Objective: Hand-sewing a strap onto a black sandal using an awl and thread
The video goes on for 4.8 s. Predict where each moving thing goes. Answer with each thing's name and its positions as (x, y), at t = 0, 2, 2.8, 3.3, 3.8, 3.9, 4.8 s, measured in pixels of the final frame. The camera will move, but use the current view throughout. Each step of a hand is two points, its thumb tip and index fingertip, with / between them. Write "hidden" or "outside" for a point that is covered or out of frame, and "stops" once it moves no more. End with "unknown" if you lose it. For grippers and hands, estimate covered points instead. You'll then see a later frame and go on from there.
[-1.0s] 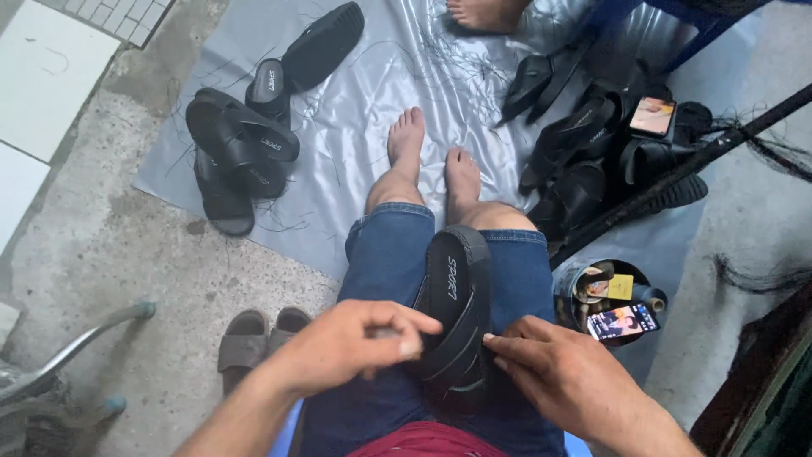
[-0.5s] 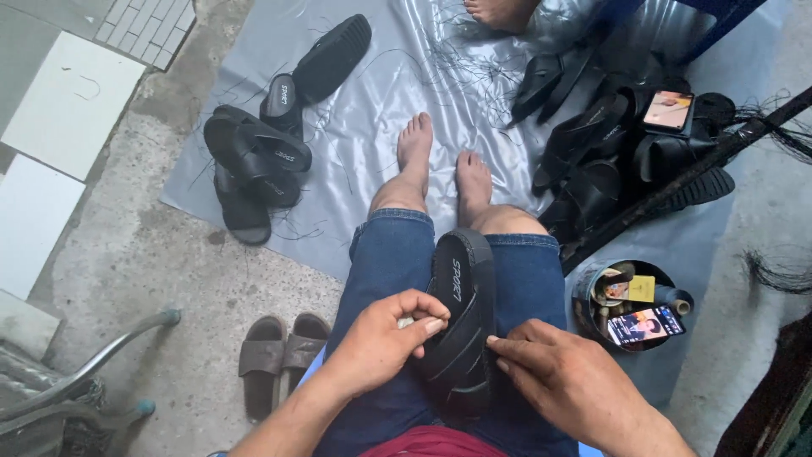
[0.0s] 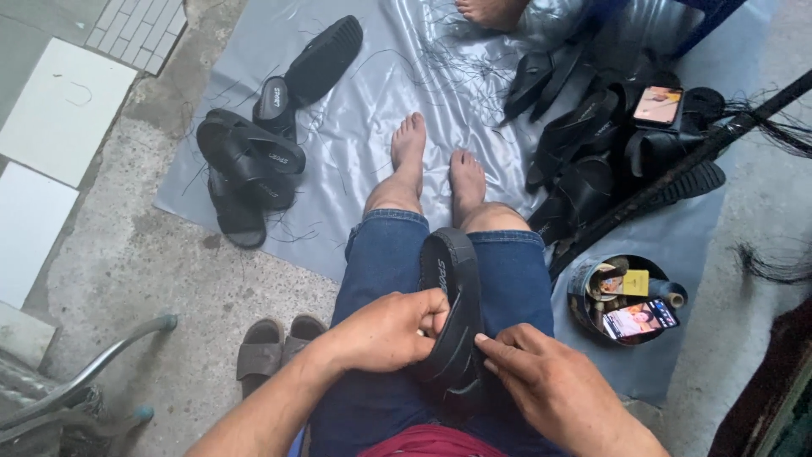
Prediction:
black cross-strap sandal: (454, 320) (466, 347) (454, 337) (456, 334) (456, 346) (447, 344) (373, 310)
brass-handled sewing awl: hidden (733, 338) (523, 348) (523, 354) (505, 367) (501, 370) (471, 392)
left hand: (432, 346)/(433, 336) (434, 398)/(444, 376) (384, 310)/(401, 285) (424, 330)/(452, 319) (249, 295)/(272, 305) (251, 322)/(264, 329) (332, 375)/(324, 320)
right hand: (494, 368)/(474, 338) (705, 325)/(708, 292) (494, 342)/(492, 339) (490, 348)/(492, 345) (485, 265)/(492, 226) (441, 254)/(469, 203) (425, 398)/(438, 370)

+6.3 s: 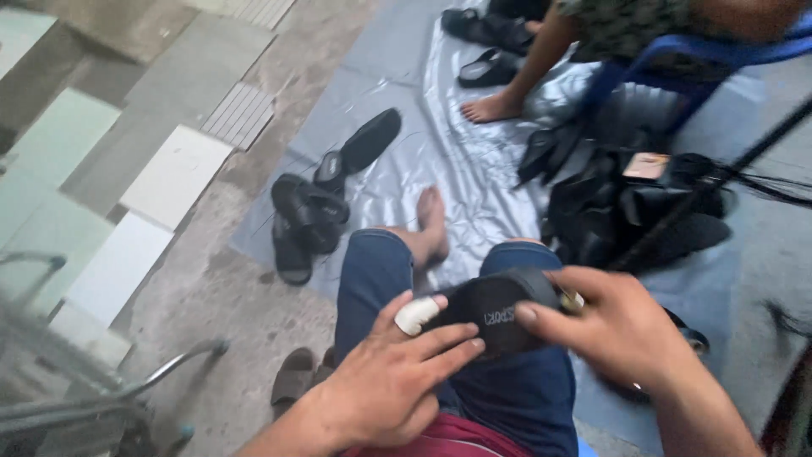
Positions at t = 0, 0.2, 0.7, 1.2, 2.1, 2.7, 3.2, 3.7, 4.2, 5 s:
black cross-strap sandal: (480, 317) (484, 351) (451, 338) (456, 330) (455, 329) (463, 320) stops
brass-handled sewing awl: (570, 301) (514, 288) (486, 295) (511, 362) (727, 419) (481, 329) (475, 324) (474, 318) (470, 315) hidden
left hand: (434, 390)/(480, 340) (474, 419)/(475, 356) (415, 364)/(416, 341) (411, 358)/(416, 339) (266, 368)/(280, 339) (462, 317)/(453, 283) (457, 318)/(449, 292) (446, 328)/(437, 314) (445, 326)/(437, 315) (453, 330)/(441, 328)
right hand: (519, 312)/(525, 301) (472, 292)/(509, 321) (457, 297)/(465, 277) (485, 353)/(486, 351) (687, 405)/(690, 402) (500, 342)/(482, 331) (501, 333)/(477, 323) (501, 328)/(472, 315) (496, 324)/(468, 312) (493, 334)/(473, 318)

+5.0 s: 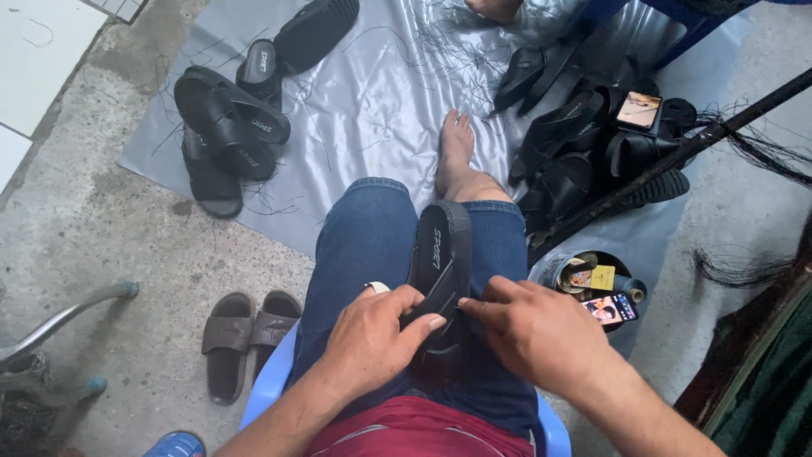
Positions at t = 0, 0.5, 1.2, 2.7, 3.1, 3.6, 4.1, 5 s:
thin black sewing thread: hidden (449, 318) (411, 314) hidden hidden hidden hidden (436, 283)
left hand: (437, 320)/(420, 312) (457, 332)/(423, 344) (383, 332)/(392, 314) (392, 348)/(391, 310) (434, 335)/(435, 309) (392, 331)/(405, 305) (381, 325)/(384, 316) (419, 305)/(426, 287)
right hand: (485, 325)/(460, 302) (467, 327)/(480, 327) (479, 331)/(436, 273) (478, 335)/(472, 315) (478, 332)/(473, 321) (471, 342)/(450, 299) (485, 333)/(457, 291) (465, 329)/(464, 305)

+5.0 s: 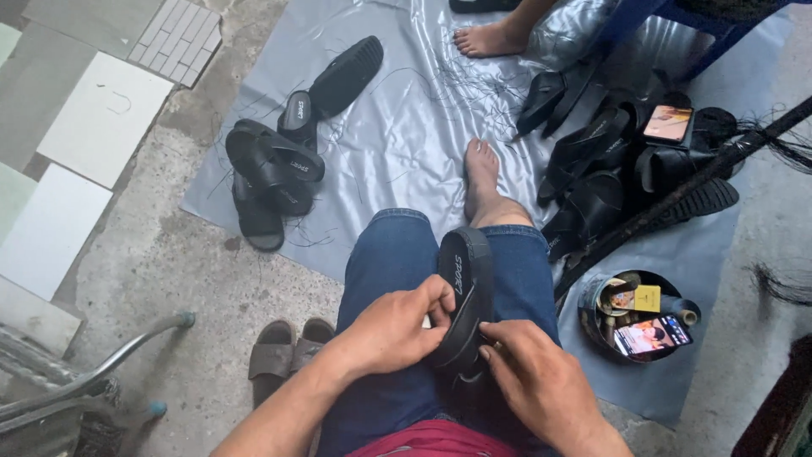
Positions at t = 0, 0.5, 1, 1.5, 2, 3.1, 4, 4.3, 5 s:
black cross-strap sandal: (464, 315) (456, 319) (455, 318) (464, 309) (468, 325) (458, 331) stops
brass-handled sewing awl: hidden hidden hidden (540, 357) (503, 341) (518, 334) (532, 342) (527, 335) (513, 343)
thin black sewing thread: (454, 308) (470, 318) (487, 329) (505, 340) (479, 357) (411, 290) (450, 304) (399, 309) hidden
left hand: (439, 331)/(445, 313) (430, 323)/(451, 263) (425, 319)/(453, 279) (483, 341)/(492, 333) (466, 376)/(472, 372) (324, 252)/(347, 256) (444, 314)/(457, 299) (365, 303)/(375, 311) (450, 345)/(451, 308)
right hand: (485, 354)/(483, 330) (483, 357)/(472, 325) (554, 387)/(513, 336) (552, 386)/(525, 317) (494, 357)/(520, 358) (491, 332)/(488, 328) (501, 335)/(495, 329) (501, 335)/(497, 332) (542, 366)/(509, 339)

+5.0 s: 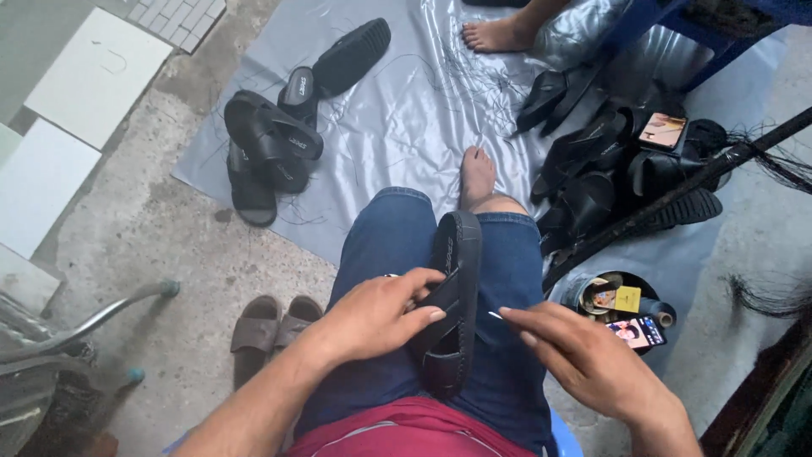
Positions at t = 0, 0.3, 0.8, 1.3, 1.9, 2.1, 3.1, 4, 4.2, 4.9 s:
brass-handled sewing awl: (500, 317) (473, 315) (471, 308) (471, 308) hidden hidden (475, 318) hidden hidden hidden
left hand: (440, 316)/(442, 283) (434, 321)/(425, 312) (436, 319)/(428, 312) (436, 318)/(427, 315) (478, 351)/(459, 357) (467, 358)/(474, 343) (452, 353)/(458, 345) (458, 366)/(462, 347) (438, 345)/(444, 326) (391, 319)/(390, 325)
right hand: (526, 340)/(497, 314) (499, 330)/(471, 314) (506, 323)/(469, 305) (508, 324)/(468, 305) (500, 336)/(483, 312) (511, 339)/(487, 318) (494, 329)/(468, 321) (477, 329)/(482, 329) (478, 327)/(473, 319) (491, 337)/(476, 314)

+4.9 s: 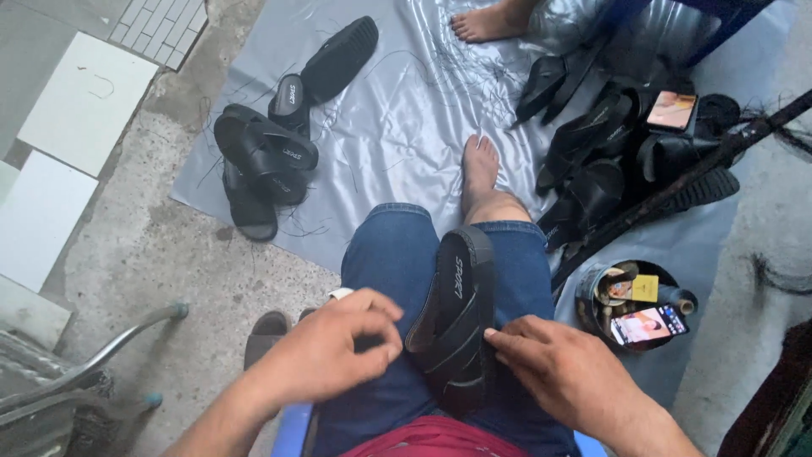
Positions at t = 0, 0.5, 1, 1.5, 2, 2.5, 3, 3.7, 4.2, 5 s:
black cross-strap sandal: (454, 320) (458, 318) (463, 326) (471, 320) (479, 314) (475, 319) (480, 332) (468, 330) (468, 322) (458, 333)
brass-handled sewing awl: hidden hidden hidden hidden (547, 369) (579, 363) (560, 352) (533, 336) (534, 331) (484, 336)
thin black sewing thread: hidden hidden hidden (517, 340) hidden hidden hidden (442, 297) (453, 300) hidden
left hand: (395, 350)/(395, 355) (439, 322)/(435, 306) (442, 329)/(494, 305) (474, 341)/(488, 296) (471, 359)/(480, 354) (467, 367)/(479, 362) (442, 349)/(467, 321) (400, 273)/(420, 269) (439, 316)/(469, 308) (438, 359)/(442, 284)
right hand: (503, 359)/(486, 334) (500, 358)/(485, 333) (513, 371)/(487, 328) (573, 366)/(539, 317) (513, 359)/(514, 363) (560, 360)/(561, 364) (549, 353)/(542, 320) (509, 327)/(504, 322) (504, 325)/(499, 319) (476, 345)/(496, 342)

